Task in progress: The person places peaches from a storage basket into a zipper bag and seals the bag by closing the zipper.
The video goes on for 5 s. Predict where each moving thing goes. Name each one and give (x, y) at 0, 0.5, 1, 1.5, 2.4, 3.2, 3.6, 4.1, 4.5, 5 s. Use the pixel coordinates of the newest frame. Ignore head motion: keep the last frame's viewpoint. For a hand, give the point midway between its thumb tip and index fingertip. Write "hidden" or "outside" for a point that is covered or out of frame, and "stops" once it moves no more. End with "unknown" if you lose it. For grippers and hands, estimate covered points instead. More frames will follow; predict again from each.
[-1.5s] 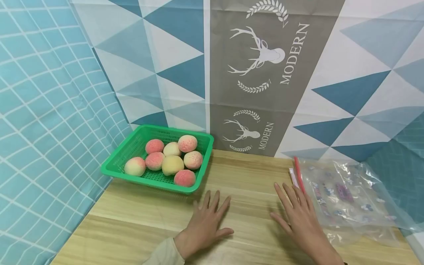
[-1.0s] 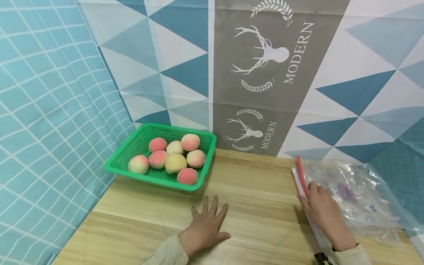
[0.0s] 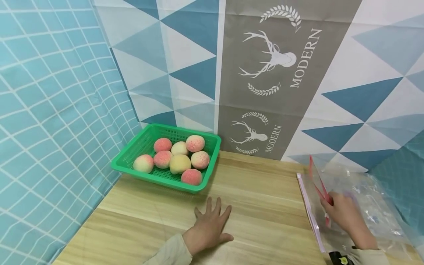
clear zipper bag with red seal: (354, 202) (355, 204) (347, 204) (327, 195) (277, 190) (277, 182) (283, 181) (281, 179) (276, 177) (275, 182)
left hand: (229, 225) (230, 225) (230, 224) (247, 199) (267, 185) (264, 197) (267, 197) (254, 191) (247, 187) (250, 184)
right hand: (323, 206) (325, 204) (319, 208) (305, 209) (272, 199) (287, 184) (300, 181) (302, 171) (305, 169) (287, 170)

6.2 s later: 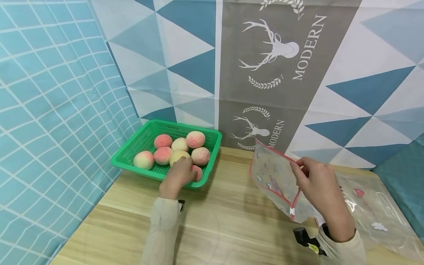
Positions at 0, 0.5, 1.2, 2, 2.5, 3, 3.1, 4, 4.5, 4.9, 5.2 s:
clear zipper bag with red seal: (281, 180) (280, 182) (277, 183) (278, 182) (279, 181) (280, 182) (279, 183) (282, 185) (279, 189) stops
deep pink peach: (195, 174) (195, 174) (196, 170) (197, 151) (199, 144) (216, 143) (216, 144) (246, 156) (254, 161) (252, 172) (252, 184)
left hand: (191, 170) (191, 173) (193, 172) (193, 147) (196, 141) (214, 142) (216, 142) (246, 158) (254, 166) (253, 178) (254, 189)
right hand: (290, 168) (290, 169) (286, 169) (286, 168) (288, 167) (288, 168) (287, 168) (282, 170) (277, 170) (282, 169) (283, 169)

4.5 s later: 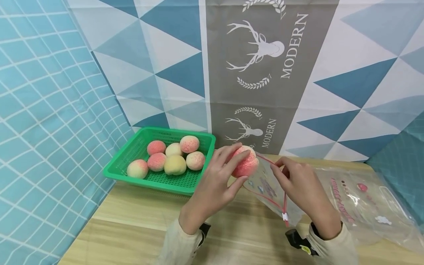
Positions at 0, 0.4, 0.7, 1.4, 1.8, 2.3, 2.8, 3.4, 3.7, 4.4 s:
deep pink peach: (244, 161) (245, 173) (246, 185) (255, 192) (259, 192) (282, 177) stops
left hand: (246, 167) (246, 179) (248, 190) (259, 195) (257, 195) (254, 195) (254, 189) (241, 175) (231, 169) (212, 157)
right hand: (270, 169) (275, 168) (275, 168) (277, 167) (277, 167) (278, 165) (284, 163) stops

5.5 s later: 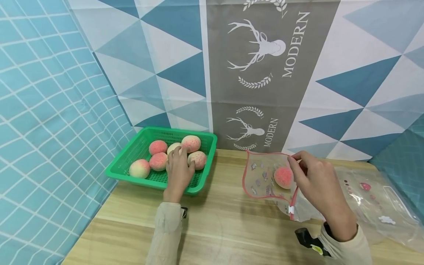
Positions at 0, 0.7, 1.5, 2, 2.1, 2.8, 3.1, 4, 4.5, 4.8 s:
yellow peach: (170, 164) (176, 163) (182, 168) (183, 167) (183, 167) (183, 165) (184, 162) (191, 153) (205, 151) (219, 153)
left hand: (188, 156) (180, 164) (183, 169) (184, 165) (184, 164) (186, 162) (186, 159) (196, 152) (207, 153) (220, 157)

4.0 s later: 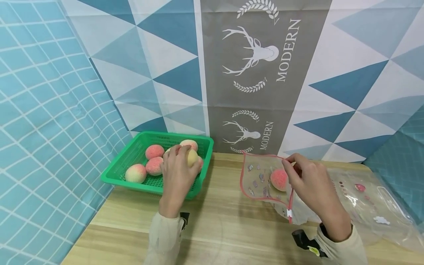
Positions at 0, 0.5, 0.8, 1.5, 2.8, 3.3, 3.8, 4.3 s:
clear zipper bag with red seal: (278, 186) (278, 186) (279, 186) (278, 186) (281, 194) (278, 191) stops
yellow peach: (187, 156) (201, 155) (215, 156) (230, 159) (260, 205) (283, 193) stops
left hand: (192, 155) (203, 156) (216, 160) (229, 165) (261, 194) (257, 194) (247, 185) (230, 171)

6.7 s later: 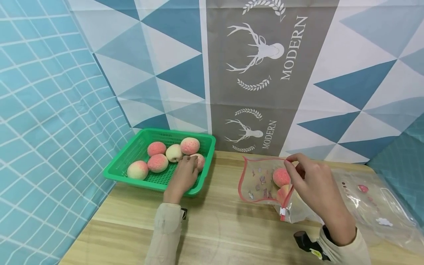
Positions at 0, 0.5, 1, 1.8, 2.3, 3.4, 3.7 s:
speckled pink and cream peach: (196, 162) (196, 166) (194, 169) (195, 162) (194, 158) (202, 151) (207, 152)
left hand: (194, 163) (192, 165) (191, 168) (192, 161) (191, 157) (201, 150) (206, 151)

